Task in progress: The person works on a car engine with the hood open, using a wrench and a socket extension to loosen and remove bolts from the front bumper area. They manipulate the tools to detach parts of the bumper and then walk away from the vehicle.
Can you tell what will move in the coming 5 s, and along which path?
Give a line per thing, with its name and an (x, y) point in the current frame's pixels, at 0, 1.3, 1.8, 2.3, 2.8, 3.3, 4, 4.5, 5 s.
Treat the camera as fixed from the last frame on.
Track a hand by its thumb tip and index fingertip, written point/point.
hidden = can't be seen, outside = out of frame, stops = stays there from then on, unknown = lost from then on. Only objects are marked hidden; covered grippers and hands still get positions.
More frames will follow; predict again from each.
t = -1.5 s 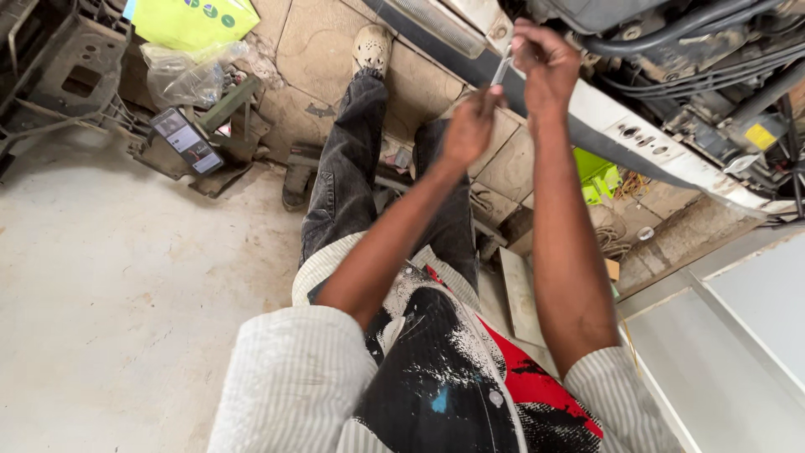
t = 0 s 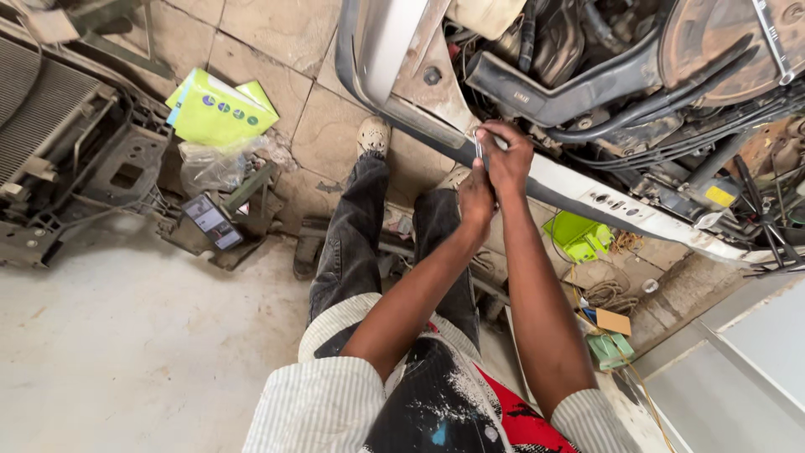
small silver combination wrench: (478, 147) (455, 129) (477, 144) (470, 125) (474, 123) (470, 150) (466, 134) (477, 123) (471, 149)
left hand: (477, 161)/(492, 188) (450, 137)/(424, 145) (474, 148)/(469, 168) (461, 115)/(455, 107) (465, 99)/(470, 91) (470, 151)/(473, 170) (466, 133)/(442, 129) (468, 96)/(468, 92) (469, 160)/(474, 180)

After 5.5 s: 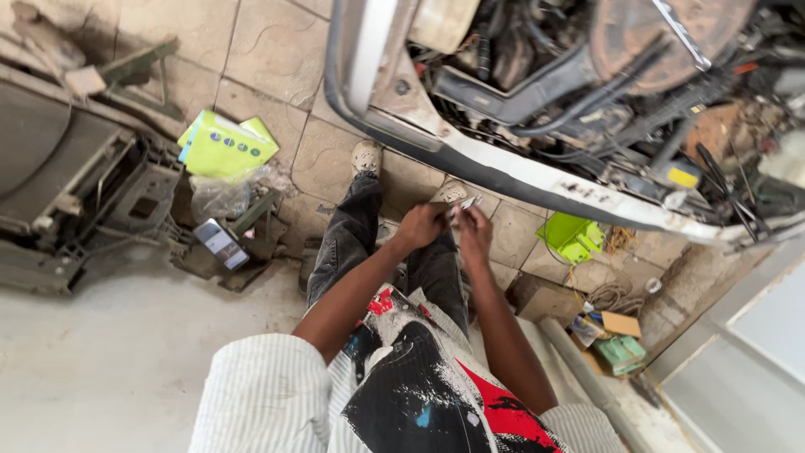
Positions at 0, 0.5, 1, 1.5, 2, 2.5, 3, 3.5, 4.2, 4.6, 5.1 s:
small silver combination wrench: (458, 209) (447, 263) (482, 276) (545, 295) (578, 265) (620, 236) (672, 213) (661, 207) (662, 211) (669, 212) (670, 213)
left hand: (444, 218)/(448, 210) (434, 268)/(436, 264) (468, 268)/(461, 260) (494, 220)/(488, 211) (586, 229)/(571, 217) (617, 230)/(612, 226) (664, 202)/(669, 179) (663, 198)/(666, 174) (657, 194)/(653, 178) (662, 204)/(662, 178) (663, 205)/(663, 183)
right hand: (457, 210)/(456, 206) (463, 259)/(457, 262) (514, 279)/(510, 278) (570, 297)/(567, 298) (598, 277)/(595, 273) (634, 237)/(629, 235) (677, 212)/(662, 214) (676, 211)/(660, 212) (681, 211)/(665, 215) (692, 213)/(678, 215) (690, 211)/(674, 216)

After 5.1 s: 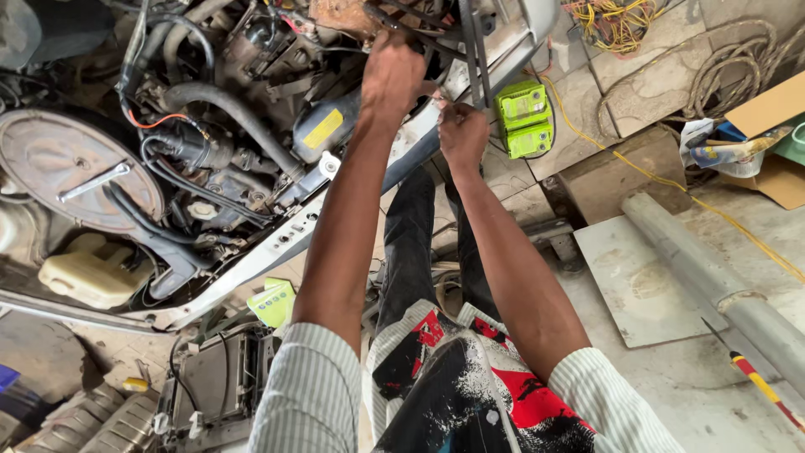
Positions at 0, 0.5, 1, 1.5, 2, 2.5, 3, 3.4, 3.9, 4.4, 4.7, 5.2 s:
small silver combination wrench: (444, 99) (441, 103) (429, 128) (430, 137) (454, 116) (449, 117) (430, 119) (440, 125) (453, 115) (443, 117) (429, 122) (364, 236)
bunch of dark T-handle socket wrenches: (472, 45) (472, 45) (472, 45) (472, 45) (472, 45) (472, 45) (472, 45) (472, 45) (472, 45) (472, 45) (472, 45) (463, 27)
left hand: (440, 93)/(409, 80) (440, 92)/(407, 74) (426, 147)/(416, 151) (428, 145)/(430, 153) (414, 154)/(410, 133) (412, 133)/(436, 103) (409, 125)/(440, 101) (409, 126)/(431, 103) (414, 124)/(434, 95) (407, 110)/(438, 91) (429, 124)/(432, 114) (347, 199)/(362, 208)
right hand: (438, 89)/(436, 111) (438, 88)/(434, 108) (433, 84)/(440, 104) (428, 109)/(426, 114) (448, 102)/(451, 100) (448, 114)/(455, 119) (420, 112)/(405, 116) (436, 126)/(429, 128) (455, 117)/(462, 117) (450, 105)/(445, 122) (434, 124)/(432, 127) (435, 26)/outside

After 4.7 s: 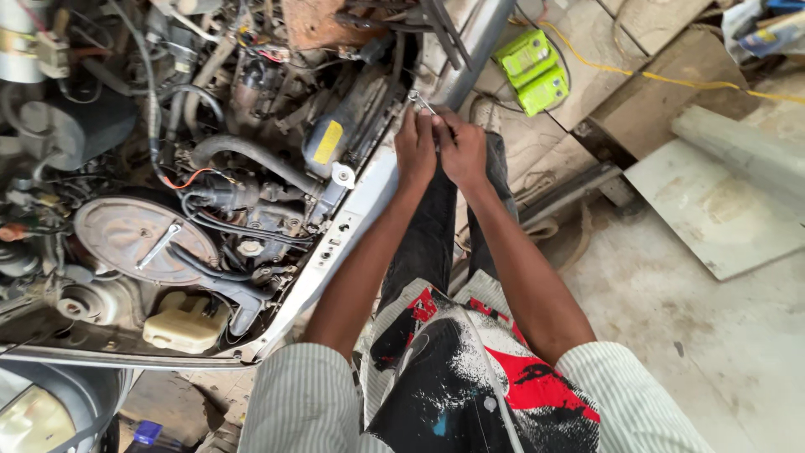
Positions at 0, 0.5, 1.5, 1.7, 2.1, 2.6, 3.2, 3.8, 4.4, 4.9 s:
small silver combination wrench: (426, 107) (398, 234) (391, 203) (417, 158) (484, 44) outside hidden outside outside outside
bunch of dark T-handle socket wrenches: (441, 25) (429, 3) (547, 148) (666, 201) (755, 213) outside hidden outside outside outside
chrome T-handle socket wrench with black handle: hidden hidden (519, 142) (641, 193) (729, 194) outside hidden hidden outside outside
left hand: (428, 109)/(430, 98) (372, 204)/(390, 209) (389, 207)/(403, 218) (398, 180)/(403, 186) (424, 178)/(425, 184) outside unknown
right hand: (429, 107)/(430, 111) (403, 14)/outside (605, 180)/(600, 178) (702, 237)/(692, 237) (793, 229)/(784, 232) outside unknown

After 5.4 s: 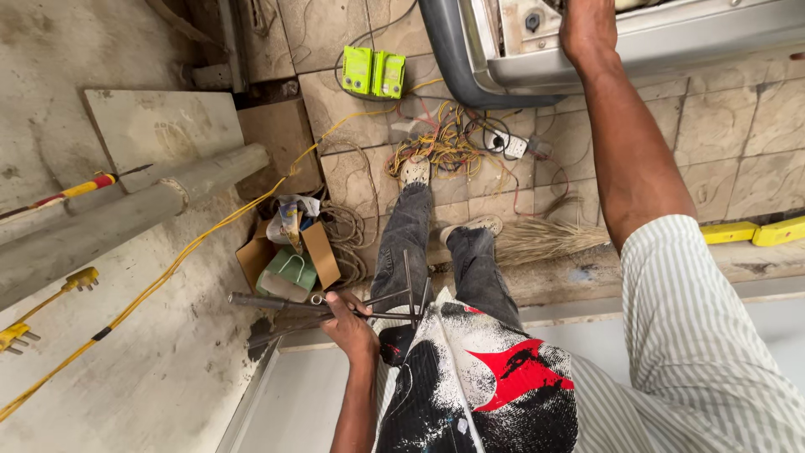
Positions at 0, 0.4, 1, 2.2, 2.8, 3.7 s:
small silver combination wrench: (318, 299) hidden hidden outside outside outside
bunch of dark T-handle socket wrenches: (327, 308) (338, 290) (422, 241) outside outside outside
chrome T-handle socket wrench with black handle: outside (552, 2) hidden hidden hidden hidden
left hand: (329, 295)/(357, 309) (344, 275)/(359, 289) (434, 227)/(440, 248) outside outside outside
right hand: (580, 10)/(573, 4) (557, 35)/outside (524, 292)/(532, 282) outside outside outside

